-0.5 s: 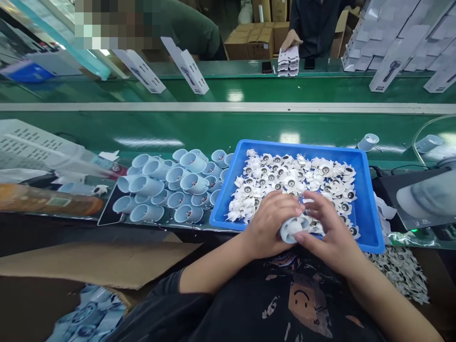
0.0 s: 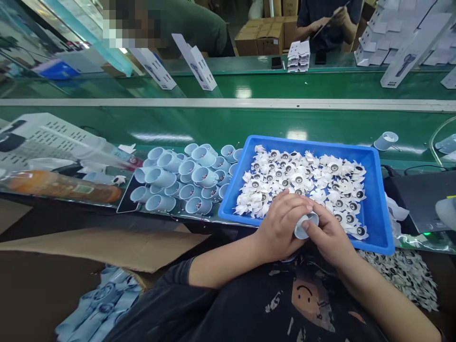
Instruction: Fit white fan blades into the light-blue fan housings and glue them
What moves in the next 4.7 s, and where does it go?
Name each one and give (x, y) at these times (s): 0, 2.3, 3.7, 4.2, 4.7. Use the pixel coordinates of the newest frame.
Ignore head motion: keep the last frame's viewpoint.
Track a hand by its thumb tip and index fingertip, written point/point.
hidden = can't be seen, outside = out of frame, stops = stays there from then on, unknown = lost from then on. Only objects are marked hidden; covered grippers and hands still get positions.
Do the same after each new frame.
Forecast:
glue dispenser bottle with green cap: (447, 211) outside hidden outside outside
light-blue fan housing: (306, 226) (330, 137) stops
light-blue fan housing: hidden (336, 224) (283, 193) (274, 190) (282, 212)
white fan blade: hidden hidden hidden (315, 194) (304, 209)
left hand: (310, 229)/(315, 213) (340, 258)/(340, 216) (297, 205)/(291, 187) (288, 204)/(280, 179) (298, 218)/(304, 201)
right hand: (302, 217)/(294, 194) outside unknown

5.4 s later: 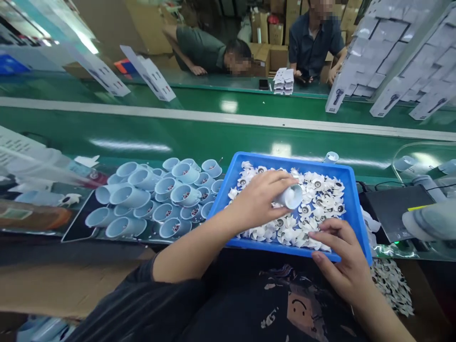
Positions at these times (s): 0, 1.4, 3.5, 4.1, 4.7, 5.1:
glue dispenser bottle with green cap: (432, 223) (447, 214) (423, 215) (423, 226) stops
light-blue fan housing: (291, 197) (337, 160) stops
light-blue fan housing: hidden hidden (259, 202) (258, 204) (275, 238) (278, 247)
white fan blade: hidden hidden hidden (326, 212) (292, 234) (289, 241)
left hand: (292, 208)/(299, 185) (215, 170)/(215, 169) (272, 210)/(265, 193) (271, 214)/(264, 195) (284, 248)/(288, 221) (285, 241)/(292, 225)
right hand: (314, 246)/(307, 234) (428, 230)/outside (329, 235)/(321, 224) (329, 212)/(326, 212) (294, 236)/(289, 228) (282, 234)/(281, 235)

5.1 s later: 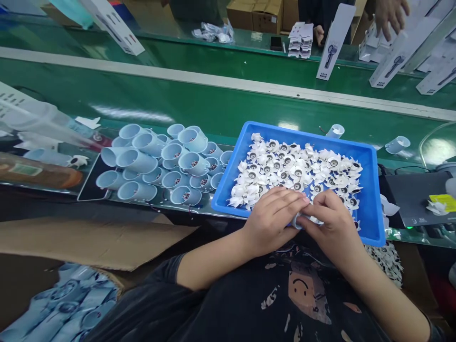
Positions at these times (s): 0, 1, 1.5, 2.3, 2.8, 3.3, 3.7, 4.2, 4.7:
glue dispenser bottle with green cap: (454, 215) (454, 215) outside outside outside outside stops
light-blue fan housing: (297, 220) (311, 154) (316, 130) stops
light-blue fan housing: hidden hidden (195, 132) (341, 234) (337, 239) (288, 193) (285, 194) (284, 202) (284, 198)
white fan blade: hidden hidden hidden hidden hidden hidden (341, 192) (412, 246) (427, 199)
left hand: (302, 216)/(312, 201) (281, 136)/(284, 129) (200, 141)/(196, 124) (358, 260)/(353, 226) (347, 269)/(355, 220) (296, 207)/(297, 186) (294, 209)/(295, 187) (293, 215)/(295, 196) (291, 211)/(294, 191)

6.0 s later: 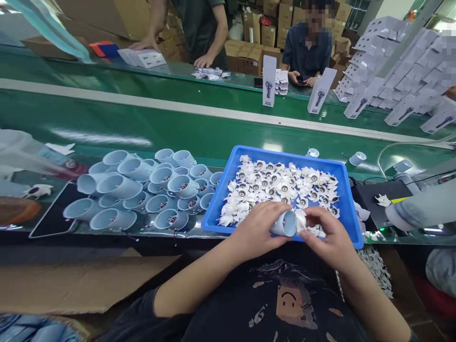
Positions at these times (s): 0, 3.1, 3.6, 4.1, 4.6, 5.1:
glue dispenser bottle with green cap: (426, 207) (426, 207) (426, 207) (441, 176) outside (429, 200)
light-blue fan housing: (285, 224) (286, 152) stops
light-blue fan housing: hidden hidden hidden (241, 191) (328, 238) (333, 243)
left hand: (287, 233)/(292, 210) (185, 193)/(183, 179) (194, 187)/(182, 176) (248, 197)/(236, 174) (341, 259)/(340, 228) (346, 254)/(341, 236)

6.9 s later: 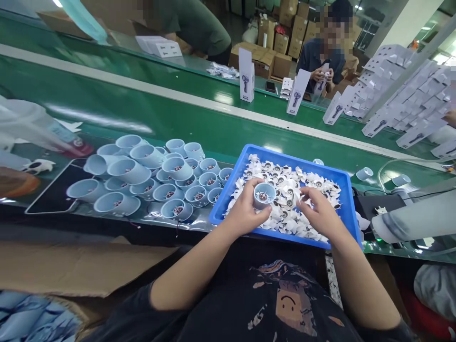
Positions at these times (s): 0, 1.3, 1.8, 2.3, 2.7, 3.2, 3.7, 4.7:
glue dispenser bottle with green cap: (417, 219) (417, 219) (417, 219) (409, 217) (437, 209) (414, 201) (404, 208) (404, 208)
light-blue fan housing: (264, 195) (302, 149) (318, 158) stops
light-blue fan housing: hidden hidden hidden (281, 196) (330, 247) (330, 249) (257, 192) (284, 225)
left hand: (271, 206)/(265, 182) (295, 151)/(294, 144) (194, 167)/(193, 143) (277, 208)/(283, 178) (344, 270)/(341, 238) (337, 269)/(337, 234) (272, 200)/(260, 183) (292, 232)/(295, 210)
right hand: (295, 199)/(294, 194) (341, 265)/(331, 256) unknown

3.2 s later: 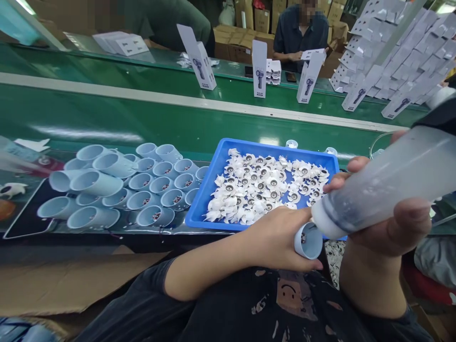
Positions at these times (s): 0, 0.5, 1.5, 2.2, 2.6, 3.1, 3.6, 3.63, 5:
light-blue fan housing: (309, 240) (229, 189) (258, 220) (243, 153) (264, 130) (275, 170) (273, 200) (274, 199) (281, 140)
white fan blade: hidden hidden (269, 213) (246, 150) (257, 157) (277, 170) (274, 199) (275, 198) hidden
left hand: (316, 261)/(316, 223) (245, 195)/(234, 179) (267, 227)/(268, 204) (248, 161)/(244, 139) (264, 134)/(266, 129) (271, 181)/(286, 152) (276, 211)/(286, 182) (277, 212)/(288, 184) (291, 142)/(289, 134)

